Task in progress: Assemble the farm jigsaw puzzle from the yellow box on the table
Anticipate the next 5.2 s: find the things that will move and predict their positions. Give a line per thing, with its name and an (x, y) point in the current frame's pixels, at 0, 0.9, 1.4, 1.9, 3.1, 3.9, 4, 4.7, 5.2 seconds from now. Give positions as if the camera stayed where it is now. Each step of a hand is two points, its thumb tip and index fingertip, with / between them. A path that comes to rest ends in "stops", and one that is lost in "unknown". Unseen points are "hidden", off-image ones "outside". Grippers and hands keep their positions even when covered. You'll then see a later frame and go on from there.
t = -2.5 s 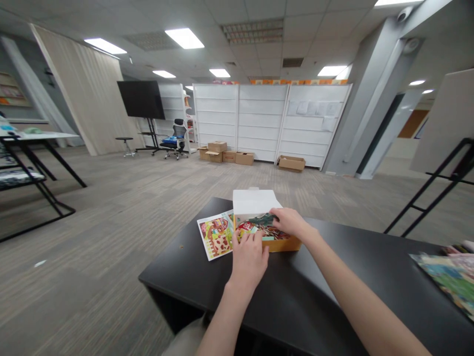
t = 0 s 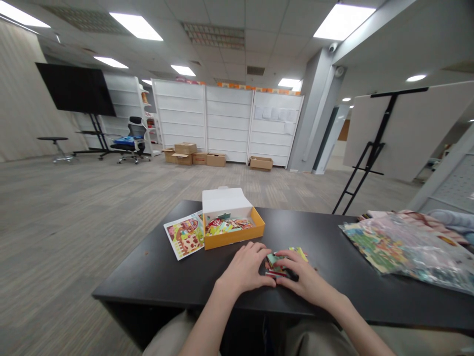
bunch of green and multicolored puzzle pieces: (286, 263) (300, 238) stops
mint green puzzle piece with red tab: hidden hidden (225, 217) (265, 237) (265, 250) stops
bunch of yellow-green puzzle pieces: hidden hidden hidden hidden (225, 230) (248, 267) (249, 266) (249, 262) (249, 262)
left hand: (275, 286)/(273, 255) (212, 227)/(212, 222) (226, 222)/(227, 221) (268, 246)/(265, 245) (221, 233)/(226, 227) (252, 258)/(259, 254) (252, 256)/(260, 254) (210, 213)/(211, 210) (243, 230)/(244, 222)
right hand: (278, 282)/(272, 268) (263, 218)/(263, 222) (258, 221)/(257, 223) (269, 211)/(266, 216) (260, 223)/(258, 224) (260, 223)/(259, 224) (260, 223)/(259, 224) (259, 223)/(258, 228) (259, 224)/(257, 229)

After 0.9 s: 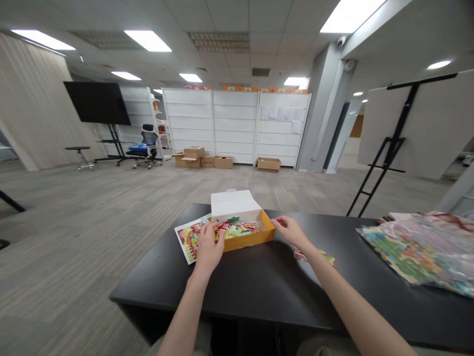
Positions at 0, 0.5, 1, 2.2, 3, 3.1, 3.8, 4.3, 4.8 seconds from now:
mint green puzzle piece with red tab: hidden (234, 220) (276, 241) (276, 254) stops
bunch of yellow-green puzzle pieces: hidden hidden hidden (235, 233) (259, 272) (260, 272) (260, 267) stops
left hand: (221, 230)/(221, 225) (235, 225)/(236, 224) (280, 251)/(277, 249) (231, 237)/(235, 230) (263, 264)/(270, 259) (263, 261)/(271, 259) (219, 216)/(220, 213) (253, 233)/(253, 225) (249, 222)/(250, 223)
right hand: (273, 221)/(273, 225) (268, 223)/(267, 226) (279, 213)/(276, 219) (270, 226)/(268, 227) stops

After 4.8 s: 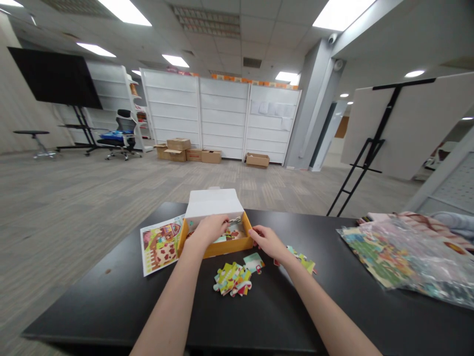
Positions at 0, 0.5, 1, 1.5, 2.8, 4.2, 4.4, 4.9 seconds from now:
yellow puzzle box with white lid: (216, 228) (216, 229) (215, 230) (213, 232) (219, 230) (211, 221) (213, 222) (199, 220)
small bunch of red and pink puzzle pieces: (233, 223) (234, 229) (237, 223) (265, 230) (263, 241) stops
bunch of red and yellow puzzle pieces: hidden hidden hidden hidden hidden (204, 220) (214, 210) (220, 196)
left hand: (228, 225)/(229, 226) (233, 234)/(236, 226) (232, 222)/(233, 221) (252, 232)/(260, 226) (195, 219)/(196, 217) (186, 211)/(188, 207) (186, 212)/(187, 208) (174, 211)/(171, 203)
right hand: (248, 231)/(247, 236) (249, 231)/(247, 236) (249, 231)/(247, 238) (267, 214)/(258, 227) (268, 220)/(265, 221) (209, 224)/(208, 219) (216, 212)/(219, 209) (227, 194)/(231, 192)

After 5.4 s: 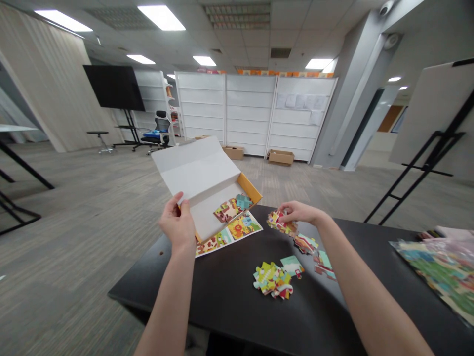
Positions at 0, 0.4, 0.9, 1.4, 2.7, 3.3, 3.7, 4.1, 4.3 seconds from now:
yellow puzzle box with white lid: (217, 200) (223, 200) (229, 202) (238, 212) (239, 213) (245, 217) (252, 220) stops
bunch of red and yellow puzzle pieces: (281, 222) (274, 240) stops
teal-backed puzzle piece: (243, 202) (243, 202) (243, 202) (261, 218) hidden hidden hidden hidden hidden
bunch of red and brown puzzle pieces: (227, 211) (227, 211) (227, 211) (227, 211) (227, 211) (248, 236) (261, 241) (263, 235) (256, 230)
left hand: (188, 200)/(182, 194) (194, 200)/(189, 193) (200, 200)/(196, 192) (214, 201)/(209, 194) (213, 202)/(208, 195) (218, 205)/(216, 196) (225, 205)/(225, 197) stops
right hand: (277, 222)/(278, 217) (272, 240)/(268, 232) (272, 194)/(273, 198) (266, 223)/(255, 216) (270, 205)/(267, 207) (252, 237)/(247, 233) (262, 242)/(258, 237) (262, 237)/(259, 234) (255, 231)/(254, 228)

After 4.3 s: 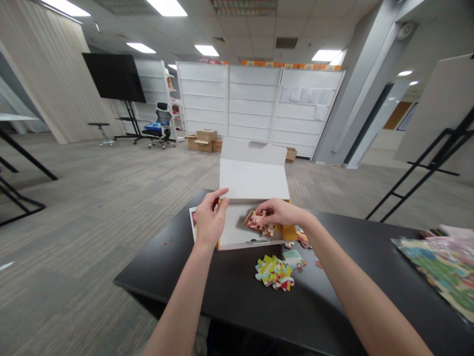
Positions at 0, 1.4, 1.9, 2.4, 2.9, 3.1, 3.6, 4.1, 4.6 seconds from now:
yellow puzzle box with white lid: (254, 214) (241, 199) (244, 202) (227, 198) (219, 203) (230, 216) (221, 222) stops
bunch of red and brown puzzle pieces: (260, 223) (295, 227) (295, 227) (295, 227) (295, 227) (295, 227) (295, 227) (295, 227) hidden
pale green puzzle piece: (257, 241) (257, 241) (259, 222) (258, 204) (313, 211) (309, 215) (305, 221) (304, 220) (298, 224)
left hand: (227, 198)/(226, 189) (212, 194)/(209, 186) (217, 194)/(216, 186) (198, 193)/(193, 186) (186, 199)/(181, 194) (206, 204)/(202, 198) (197, 211)/(195, 205) (197, 206)/(189, 205) (285, 283)/(282, 244)
right hand: (258, 225)/(257, 222) (290, 223)/(296, 223) (263, 233)/(254, 221) (260, 206)/(260, 207) (317, 209)/(314, 210) (312, 213)/(310, 214) (311, 219)/(306, 221) (309, 219)/(308, 219) (303, 229)/(302, 223)

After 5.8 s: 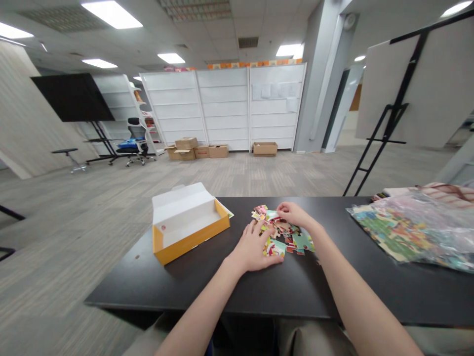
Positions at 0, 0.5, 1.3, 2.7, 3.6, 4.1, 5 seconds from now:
mint green puzzle piece with red tab: (278, 247) (269, 239) (255, 227) (248, 212) stops
bunch of yellow-green puzzle pieces: (272, 250) (291, 243) (283, 250) stops
pale green puzzle piece: (273, 215) (288, 214) hidden hidden hidden hidden hidden
red patterned puzzle piece: (260, 211) (260, 211) (263, 208) (273, 217) (273, 219) (278, 209) (269, 213)
yellow and brown puzzle piece: hidden (261, 216) (261, 216) (266, 219) (262, 229) (258, 230) (311, 281)
left hand: (283, 261)/(275, 230) (307, 261)/(293, 227) (252, 234)/(255, 230) (263, 230)/(256, 217) (268, 234)/(261, 227) (255, 235)/(256, 227) (266, 220)/(266, 219)
right hand: (277, 214)/(277, 214) (293, 212)/(293, 213) (263, 212)/(261, 209) (267, 221)/(266, 218) (270, 227)/(266, 223) (271, 215)/(271, 210) (267, 219)/(263, 212)

